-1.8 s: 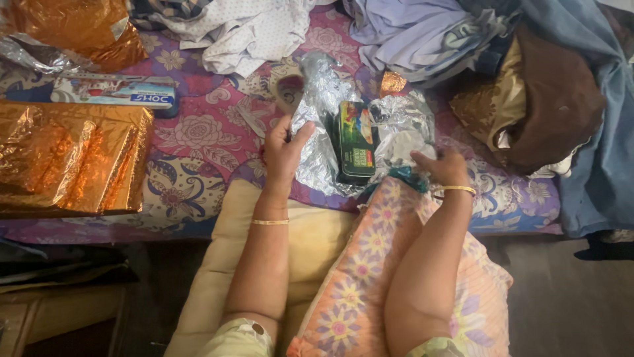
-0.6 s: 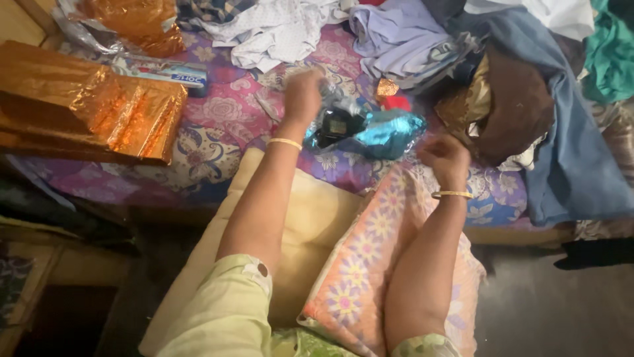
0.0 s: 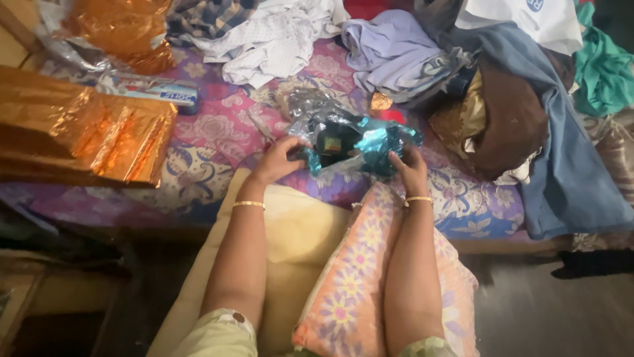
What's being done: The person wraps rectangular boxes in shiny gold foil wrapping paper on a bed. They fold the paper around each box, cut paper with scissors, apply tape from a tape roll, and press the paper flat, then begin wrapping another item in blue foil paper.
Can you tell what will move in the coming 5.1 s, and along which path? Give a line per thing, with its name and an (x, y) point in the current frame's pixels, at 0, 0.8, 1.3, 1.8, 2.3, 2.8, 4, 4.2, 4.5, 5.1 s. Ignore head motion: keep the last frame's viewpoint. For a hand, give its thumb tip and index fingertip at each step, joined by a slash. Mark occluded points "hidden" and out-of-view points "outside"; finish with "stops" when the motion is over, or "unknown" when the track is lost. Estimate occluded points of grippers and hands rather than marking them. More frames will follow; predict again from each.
blue and silver foil wrapping sheet: (355, 134) (347, 135) (349, 135) (344, 136) (344, 136) (343, 144) (341, 149) (348, 138) (342, 134) (340, 138)
left hand: (310, 162)/(314, 143) (293, 127)/(280, 128) (296, 135)/(292, 137) (362, 185)/(352, 145) (359, 183)/(349, 149) (350, 184)/(340, 145) (361, 108)/(339, 127) (340, 66)/(352, 78) (363, 135)/(353, 129) (344, 183)/(333, 152)
right hand: (388, 150)/(399, 143) (396, 146)/(402, 147) (391, 149)/(397, 153) (389, 148)/(397, 152) (380, 142)/(380, 144) (366, 151)/(368, 152) (373, 145)/(375, 149) (372, 147)/(372, 150) (371, 146)/(372, 151) (343, 148)/(346, 152)

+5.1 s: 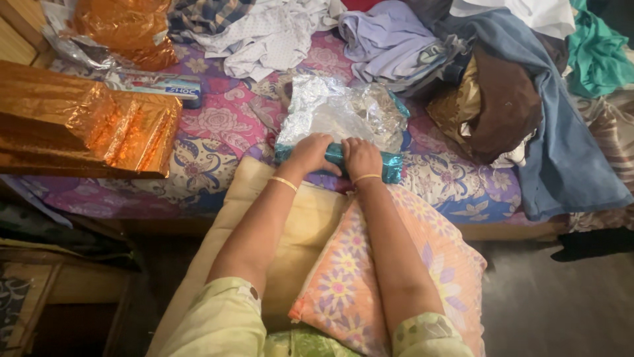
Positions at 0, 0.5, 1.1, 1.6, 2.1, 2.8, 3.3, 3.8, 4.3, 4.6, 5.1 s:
left hand: (346, 174)/(333, 143) (295, 133)/(277, 140) (337, 141)/(334, 126) (370, 166)/(371, 138) (372, 168)/(366, 142) (369, 179)/(369, 152) (354, 172)/(350, 140) (344, 168)/(350, 146) (328, 167)/(337, 138) (327, 173)/(332, 147) (330, 172)/(338, 144)
right hand: (343, 139)/(346, 144) (347, 136)/(350, 141) (347, 132)/(347, 130) (383, 160)/(388, 157) (378, 163)/(385, 156) (363, 171)/(366, 160) (386, 152)/(383, 153) (343, 172)/(346, 144) (341, 175)/(345, 143) (339, 178)/(341, 151) (330, 172)/(333, 142)

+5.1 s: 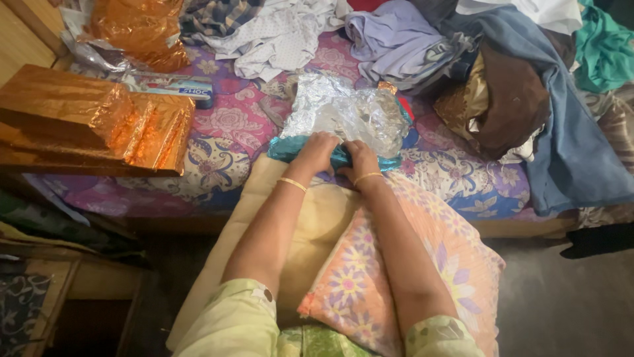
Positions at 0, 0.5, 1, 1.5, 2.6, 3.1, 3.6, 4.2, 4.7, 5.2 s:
blue and silver foil wrapping sheet: (342, 124) (344, 125) (351, 129) (348, 129) (351, 155) (348, 159) (346, 163) (349, 166) (353, 164) (347, 162)
left hand: (337, 171)/(345, 143) (294, 156)/(316, 138) (329, 74)/(334, 59) (325, 72)/(329, 70) (310, 167)/(322, 162) (375, 139)/(371, 106) (360, 168)/(359, 131) (356, 172)/(355, 133) (361, 171)/(360, 130) (407, 141)/(387, 130)
right hand: (338, 170)/(340, 141) (337, 169)/(339, 142) (338, 177)/(337, 152) (336, 174)/(335, 149) (431, 142)/(425, 145) (408, 176)/(419, 172) (403, 135)/(407, 156) (421, 142)/(419, 140) (428, 175)/(437, 159) (418, 189)/(427, 172)

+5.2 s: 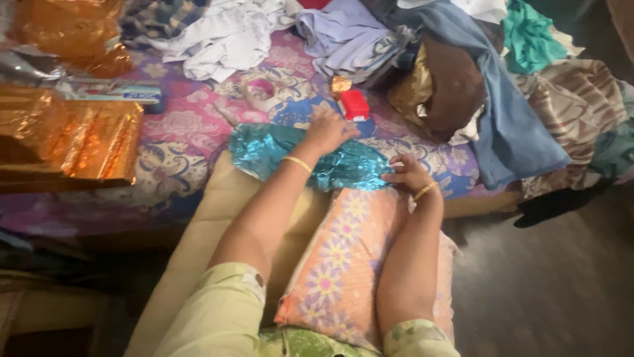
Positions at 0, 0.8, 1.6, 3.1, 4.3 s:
left hand: (366, 132)/(348, 124) (393, 160)/(386, 159) (396, 145)/(397, 138) (329, 129)/(326, 115) (309, 143)/(318, 124)
right hand: (382, 178)/(389, 161) (372, 183)/(385, 168) (383, 168)/(378, 169) (381, 156)/(388, 142) (309, 173)/(321, 128)

